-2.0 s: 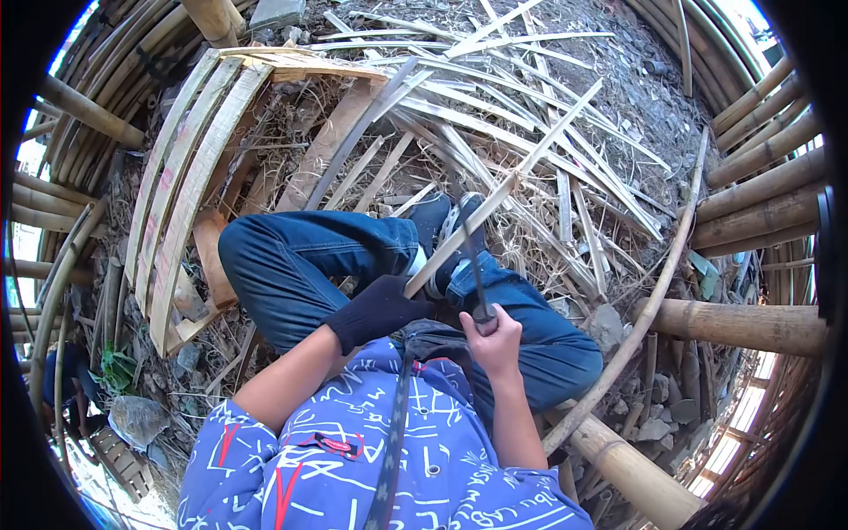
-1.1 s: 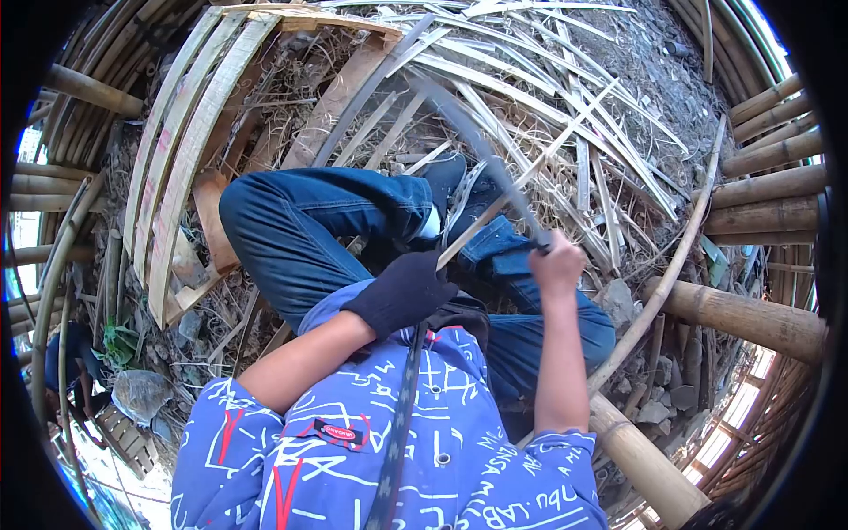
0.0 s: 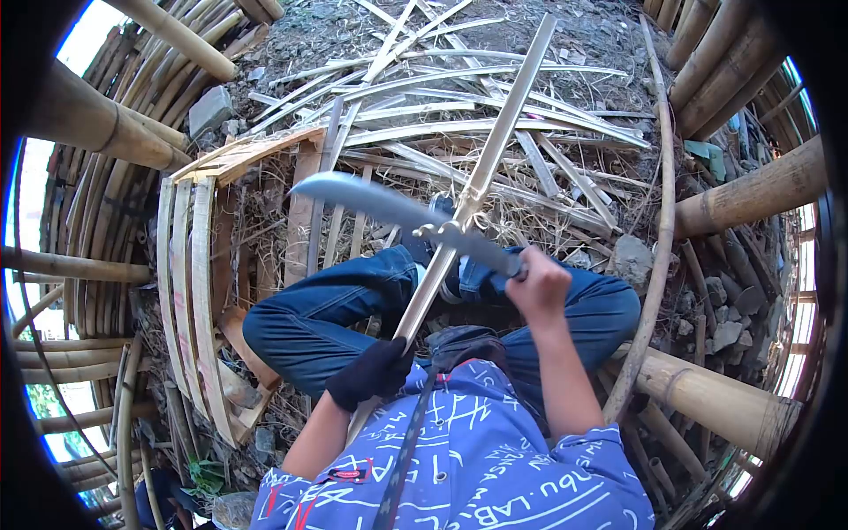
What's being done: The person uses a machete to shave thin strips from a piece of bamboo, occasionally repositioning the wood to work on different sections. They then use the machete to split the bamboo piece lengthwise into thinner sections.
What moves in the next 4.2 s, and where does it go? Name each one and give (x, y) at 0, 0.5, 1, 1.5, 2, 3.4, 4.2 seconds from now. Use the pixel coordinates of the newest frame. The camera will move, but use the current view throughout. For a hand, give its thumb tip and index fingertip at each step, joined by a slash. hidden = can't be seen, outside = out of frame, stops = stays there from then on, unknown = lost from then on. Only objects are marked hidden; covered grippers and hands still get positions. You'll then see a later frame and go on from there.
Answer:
machete: (417, 221) (485, 211) (486, 194) (489, 234) (514, 192) (539, 233) (388, 222)
long flat bamboo strip: (460, 223) (459, 214) (451, 187) (399, 170) (436, 149) (439, 153) (499, 191)
left hand: (401, 333)/(395, 364) (400, 331)/(395, 346) (391, 316)/(390, 338) (372, 301)/(385, 331) (393, 305)/(390, 322) (399, 291)/(403, 308) (453, 307)/(443, 305)
right hand: (521, 260)/(524, 259) (483, 317)/(490, 308) (495, 308)/(501, 302) (478, 319)/(482, 310) (482, 300)/(502, 293) (493, 305)/(508, 304) (466, 307)/(474, 298)

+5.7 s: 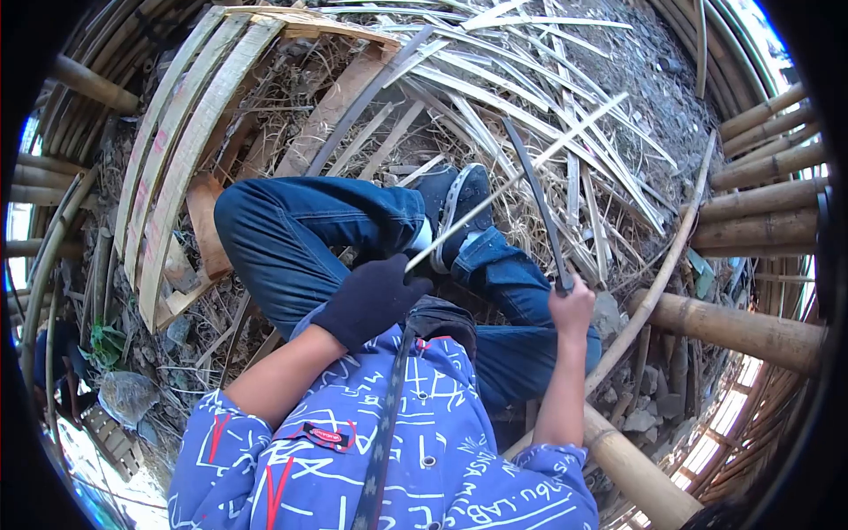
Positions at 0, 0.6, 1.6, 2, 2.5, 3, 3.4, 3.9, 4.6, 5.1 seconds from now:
machete: (539, 201) (421, 195) (508, 191) (450, 217) (382, 216) (357, 227) (402, 191) (433, 192) (453, 200) (375, 207)
long flat bamboo strip: (501, 191) (526, 231) (489, 262) (503, 244) (504, 240) (479, 237) (473, 239) (466, 247) (459, 227) (483, 226)
left hand: (425, 283)/(399, 275) (446, 316)/(436, 304) (426, 340)/(402, 330) (427, 338)/(412, 332) (450, 331)/(438, 317) (439, 322)/(442, 297) (426, 326)/(411, 316) (422, 333)/(399, 316) (406, 324)/(388, 317) (431, 315)/(424, 307)
right hand: (559, 282)/(564, 283) (456, 303)/(469, 302) (530, 279)/(535, 279) (467, 308)/(473, 310) (454, 305)/(462, 303) (454, 288)/(467, 275) (487, 265)/(498, 256) (512, 263)/(521, 254) (496, 288)/(499, 286) (449, 295)/(454, 290)

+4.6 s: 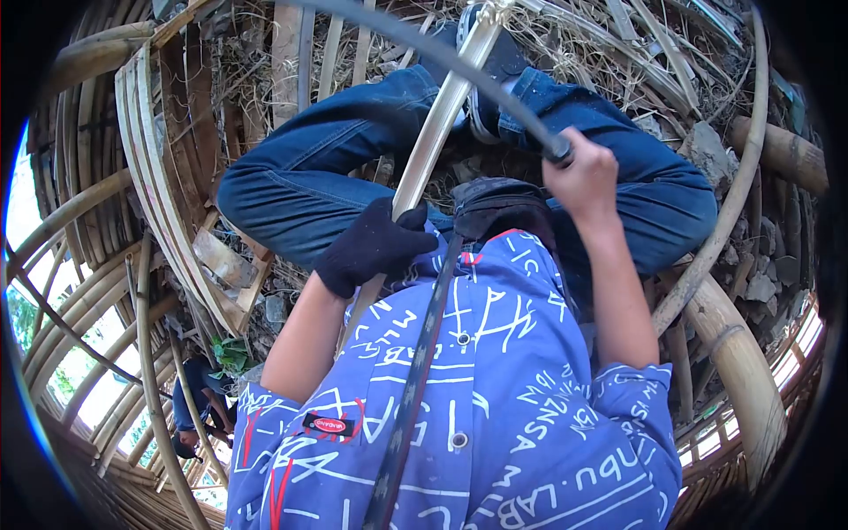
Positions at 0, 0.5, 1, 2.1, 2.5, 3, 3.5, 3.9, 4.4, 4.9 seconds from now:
machete: (444, 56) (334, 119) (333, 113) (349, 105) (361, 104) (385, 92) (367, 71) (512, 34) (457, 18) outside
long flat bamboo strip: (457, 86) (486, 71) (488, 76) (480, 77) (477, 78) (470, 71) (466, 66) (450, 86) (471, 68) (478, 54)
left hand: (436, 240)/(413, 237) (463, 218)/(455, 208) (472, 204)/(474, 176) (468, 202)/(457, 188) (463, 205)/(445, 197) (462, 205)/(438, 204) (459, 196)/(429, 202) (451, 204)/(418, 206) (452, 217)/(416, 219) (444, 222)/(411, 225)
right hand: (554, 147)/(558, 142) (486, 179)/(490, 171) (484, 151)/(494, 144) (498, 146)/(508, 133) (515, 127)/(523, 108) (544, 116)/(550, 103) (528, 112)/(535, 99) (583, 90)/(592, 81) (577, 98)/(585, 87) (589, 88)/(593, 86)

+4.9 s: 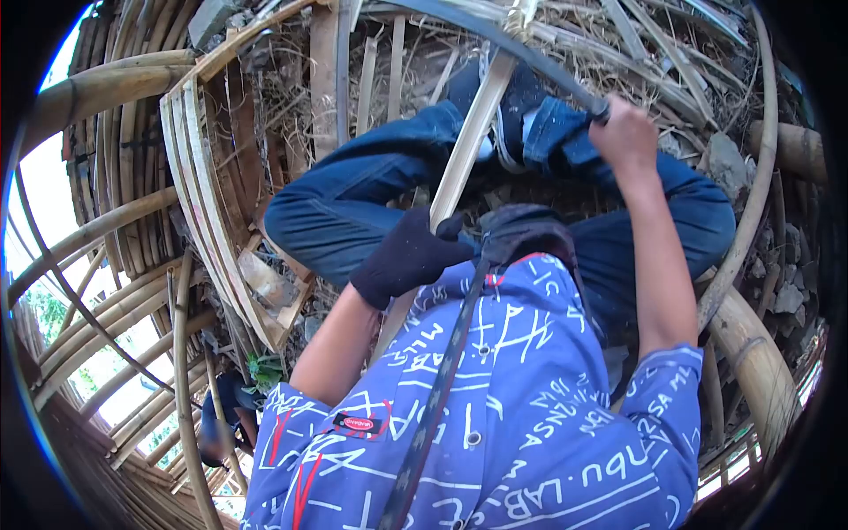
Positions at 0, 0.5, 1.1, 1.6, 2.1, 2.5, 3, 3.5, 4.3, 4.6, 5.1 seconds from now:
machete: (490, 33) (507, 58) (493, 61) (456, 70) (466, 96) (490, 53) (452, 105) (556, 18) outside outside (449, 123)
long flat bamboo strip: (490, 93) (492, 91) (431, 27) (506, 1) (513, 23) (522, 16) (547, 18) (544, 34) (521, 34) (517, 36) (548, 57)
left hand: (467, 247)/(438, 250) (446, 248)/(418, 245) (425, 201)/(418, 206) (429, 202)/(440, 194) (424, 223)/(428, 222) (431, 213)/(440, 219) (442, 219)/(440, 248) (444, 221)/(433, 253) (439, 203)/(416, 240) (439, 195)/(415, 237) (461, 202)/(430, 240)
right hand: (599, 114)/(604, 110) (589, 145)/(594, 147) (543, 225)/(554, 207) (569, 192)/(577, 179) (581, 184)/(591, 183) (584, 172)/(593, 171) (587, 168)/(594, 167) (641, 115)/(647, 118) (624, 104)/(635, 104) (627, 102)/(637, 101) (599, 133)/(609, 132)

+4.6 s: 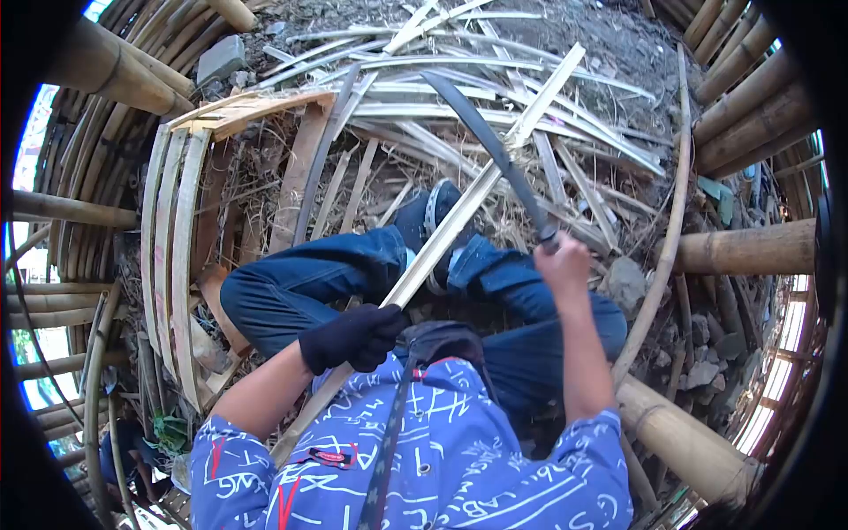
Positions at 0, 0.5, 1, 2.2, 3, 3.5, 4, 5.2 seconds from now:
machete: (501, 155) (404, 252) (526, 167) (543, 140) (572, 125) (541, 136) (515, 149) (503, 132)
long flat bamboo strip: (470, 201) (487, 217) (491, 223) (487, 206) (533, 196) (562, 184) (567, 202) (500, 171)
left hand: (394, 306)/(371, 334) (407, 313)/(381, 338) (397, 323)/(372, 347) (370, 333)/(349, 354) (446, 301)/(436, 326) (454, 282)/(434, 318) (453, 310)/(422, 339) (415, 270)/(399, 307)
right hand: (539, 246)/(547, 245) (513, 270)/(520, 269) (570, 239)/(578, 241) (512, 248)/(517, 256) (498, 255)/(501, 251) (562, 258)/(573, 263) (590, 249)/(598, 260) (513, 270)/(528, 270)

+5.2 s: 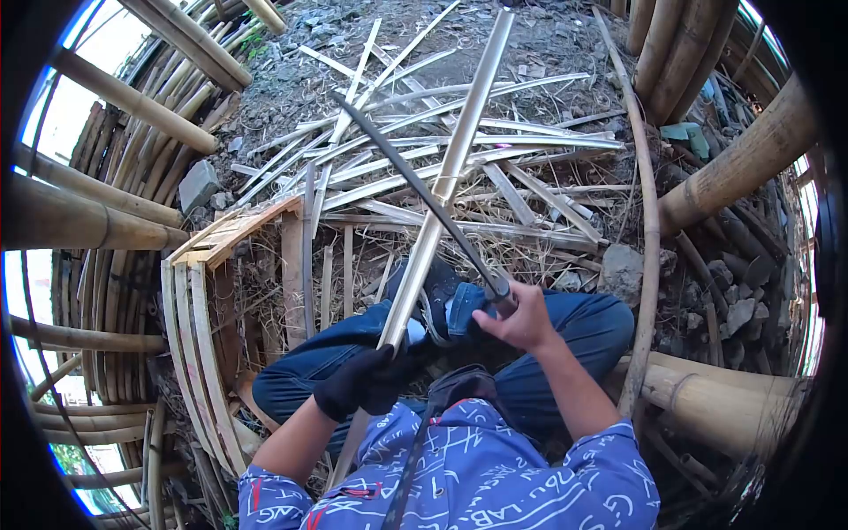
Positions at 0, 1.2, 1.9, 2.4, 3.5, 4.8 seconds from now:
machete: (427, 195) (529, 170) (453, 173) (445, 172) (527, 192) (557, 220)
long flat bamboo strip: (429, 233) (409, 235) (451, 253) (427, 238) (323, 299) (325, 310)
left hand: (384, 340)/(381, 372) (377, 335)/(367, 367) (412, 349)/(395, 379) (387, 338)/(372, 369) (345, 406)/(346, 432) (335, 413)/(340, 443)
right hand: (478, 311)/(494, 305) (528, 268)/(535, 273) (524, 244)/(532, 246) (509, 252)/(517, 251) (565, 252)/(573, 249) (574, 249)/(581, 260)

